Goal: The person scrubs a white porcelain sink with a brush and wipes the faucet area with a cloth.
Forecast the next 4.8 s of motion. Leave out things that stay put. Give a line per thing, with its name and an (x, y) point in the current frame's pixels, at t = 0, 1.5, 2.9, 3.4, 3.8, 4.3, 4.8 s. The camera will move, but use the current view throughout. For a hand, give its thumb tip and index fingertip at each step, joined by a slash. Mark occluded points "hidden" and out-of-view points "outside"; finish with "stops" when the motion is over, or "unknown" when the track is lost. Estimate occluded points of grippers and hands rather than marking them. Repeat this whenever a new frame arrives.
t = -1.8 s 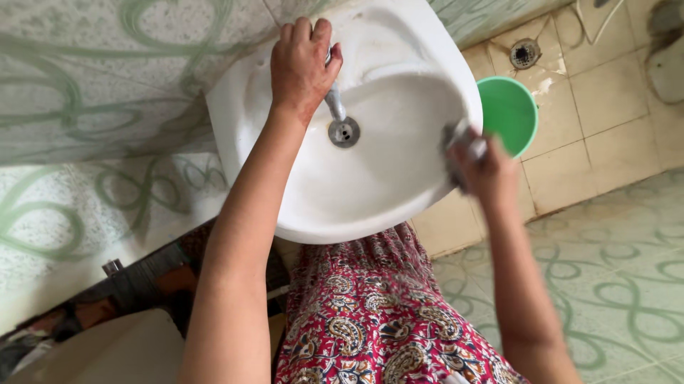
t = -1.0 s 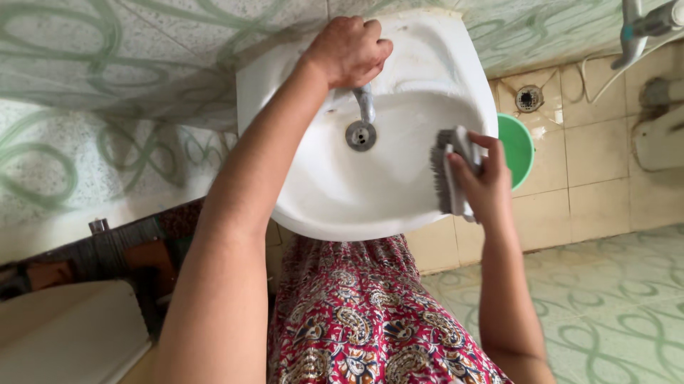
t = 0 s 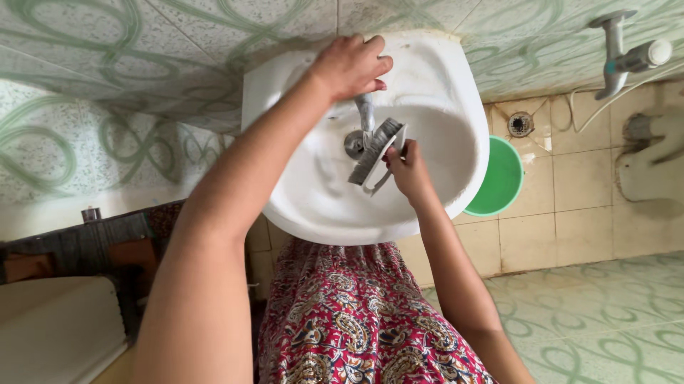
grey and white scrub brush: (378, 156) (351, 159) (362, 158) (344, 167) (345, 164) (336, 168) (337, 167)
left hand: (387, 83)/(379, 65) (348, 183)/(333, 162) (366, 164)/(348, 143) (352, 166)/(331, 157) (352, 165)/(332, 157) (346, 164)/(322, 156) (344, 167)/(322, 157)
right hand: (392, 149)/(396, 148) (373, 168)/(363, 158) (401, 129)/(392, 128) (438, 91)/(431, 85) (430, 62)/(415, 47) (393, 138)/(388, 136) (367, 105)/(350, 95)

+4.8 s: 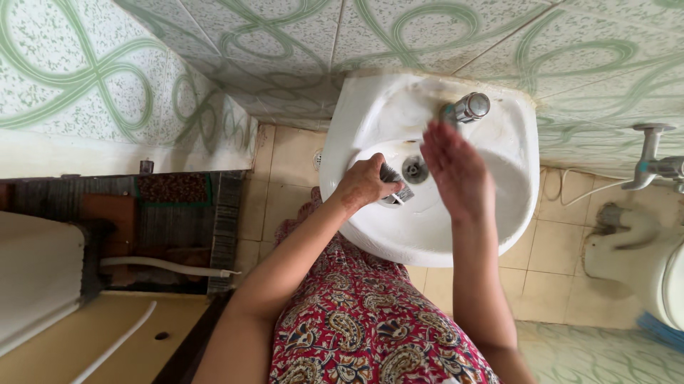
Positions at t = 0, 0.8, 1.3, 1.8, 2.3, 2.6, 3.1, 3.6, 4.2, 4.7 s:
grey and white scrub brush: (393, 186) (404, 184) (408, 176) (438, 195) (395, 187) (407, 187) (453, 192) (414, 188) (419, 197) (409, 193)
left hand: (401, 188)/(381, 173) (413, 187)/(395, 165) (412, 186)/(394, 166) (440, 176)/(433, 175) (400, 181)/(386, 168) (410, 184)/(402, 176) (454, 186)/(453, 181) (413, 182)/(414, 181) (416, 184)/(416, 186) (408, 183)/(408, 182)
right hand: (460, 142)/(443, 128) (561, 146)/(546, 126) (454, 169)/(444, 163) (479, 202)/(468, 191) (446, 170)/(433, 165) (450, 175)/(441, 170) (555, 137)/(530, 118) (459, 180)/(444, 176) (597, 102)/(572, 68) (450, 176)/(437, 171)

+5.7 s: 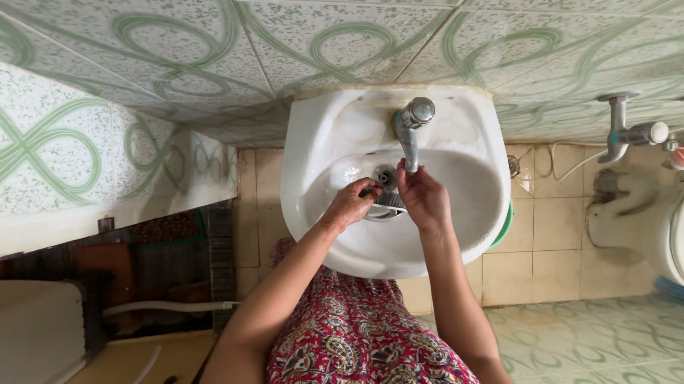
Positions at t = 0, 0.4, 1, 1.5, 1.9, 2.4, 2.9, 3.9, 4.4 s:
grey and white scrub brush: (385, 203) (383, 202) (380, 199) (387, 197) (428, 200) (386, 198) (382, 197) (373, 195) (408, 200)
left hand: (379, 192)/(380, 188) (378, 193)/(380, 194) (377, 189)/(375, 187) (383, 186)/(383, 185) (424, 181)/(425, 183) (379, 191)/(381, 187) (375, 197)/(377, 186) (361, 189)/(358, 181) (376, 203)/(375, 183)
right hand: (422, 169)/(411, 165) (426, 152)/(412, 127) (422, 177)/(414, 175) (559, 115)/(553, 88) (438, 123)/(419, 105) (415, 130)/(403, 105) (396, 106)/(422, 97) (402, 88)/(420, 95) (424, 214)/(418, 198)

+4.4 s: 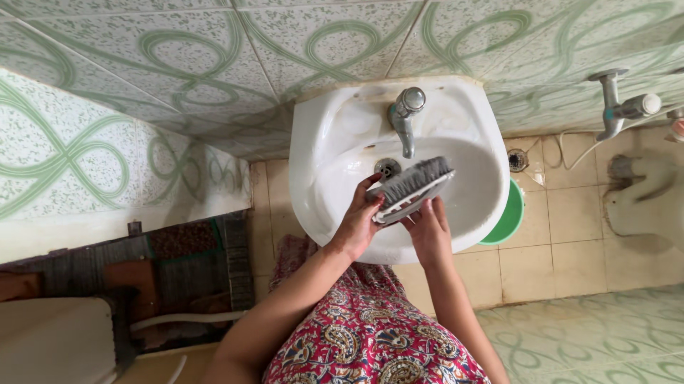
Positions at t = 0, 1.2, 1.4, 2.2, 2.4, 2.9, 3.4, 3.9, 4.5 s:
grey and white scrub brush: (413, 190) (422, 149) (457, 130) (437, 132) (422, 165) (425, 132) (418, 155) (418, 152) (423, 155)
left hand: (380, 194)/(379, 176) (355, 192)/(364, 175) (348, 201)/(355, 187) (354, 209)/(355, 195) stops
right hand: (429, 203)/(423, 189) (428, 140)/(430, 119) (457, 116)/(463, 97) (440, 118)/(446, 101) (429, 144)/(434, 126) (431, 118)/(437, 102) (425, 141)/(429, 123) (423, 136)/(427, 120) (437, 140)/(442, 122)

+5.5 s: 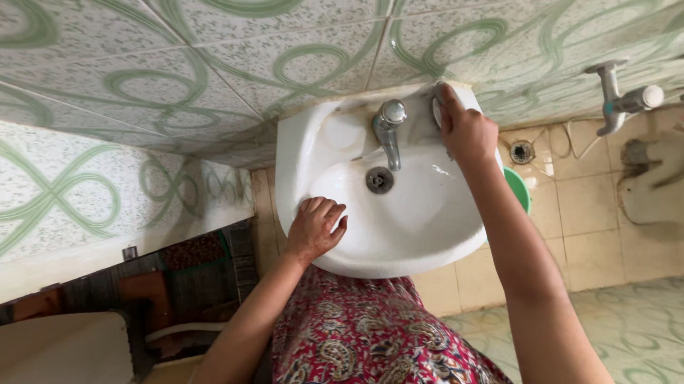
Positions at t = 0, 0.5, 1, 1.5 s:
grey and white scrub brush: (441, 119) (446, 133) (417, 176) (410, 156)
right hand: (447, 113)/(449, 90) (452, 124)/(455, 103) (419, 160)/(421, 140) (416, 138)/(421, 120)

